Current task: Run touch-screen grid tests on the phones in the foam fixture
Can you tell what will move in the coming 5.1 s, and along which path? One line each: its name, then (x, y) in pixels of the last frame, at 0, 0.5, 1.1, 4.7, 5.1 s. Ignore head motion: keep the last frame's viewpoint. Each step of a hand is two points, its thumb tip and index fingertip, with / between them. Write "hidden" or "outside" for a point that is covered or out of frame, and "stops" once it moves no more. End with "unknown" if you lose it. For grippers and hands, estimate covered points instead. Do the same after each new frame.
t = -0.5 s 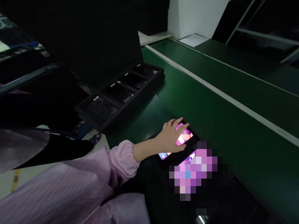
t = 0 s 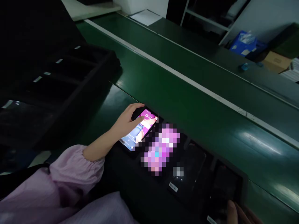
black foam tray holding four phones: (175, 163) (196, 182) (201, 183) (220, 192) (220, 192)
left hand: (143, 114)/(143, 105) (181, 145)/(174, 130) (183, 156)/(172, 133) unknown

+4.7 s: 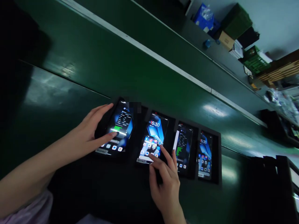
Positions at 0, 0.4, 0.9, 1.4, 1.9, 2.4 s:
right hand: (155, 165)/(147, 162) (152, 166)/(149, 163) (154, 161)/(152, 161) (156, 160)/(153, 160) (156, 160)/(154, 159) (152, 162)/(152, 158)

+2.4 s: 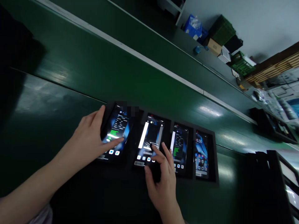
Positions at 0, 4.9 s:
right hand: (149, 164)/(149, 159) (209, 176)/(205, 174)

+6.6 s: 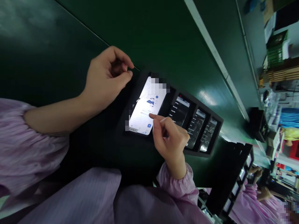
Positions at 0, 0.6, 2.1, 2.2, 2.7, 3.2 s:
left hand: (129, 74)/(130, 67) (131, 77)/(131, 70) stops
right hand: (155, 120)/(153, 133) (151, 131)/(153, 144) (137, 129)/(136, 135) (136, 130)/(136, 136) (135, 134)/(136, 143) (138, 133)/(137, 141)

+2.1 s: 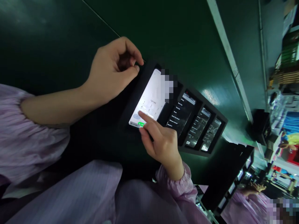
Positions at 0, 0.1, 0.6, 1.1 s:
right hand: (142, 126)/(141, 132) (141, 127)/(140, 133) (140, 131)/(140, 140) (143, 131)/(142, 139)

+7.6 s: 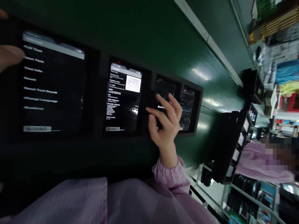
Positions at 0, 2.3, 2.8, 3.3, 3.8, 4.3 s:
right hand: (151, 113)/(145, 110) (107, 119)/(109, 113) (124, 91)/(123, 83) (129, 92)/(124, 82) (130, 96)/(120, 90) (126, 120)/(119, 116)

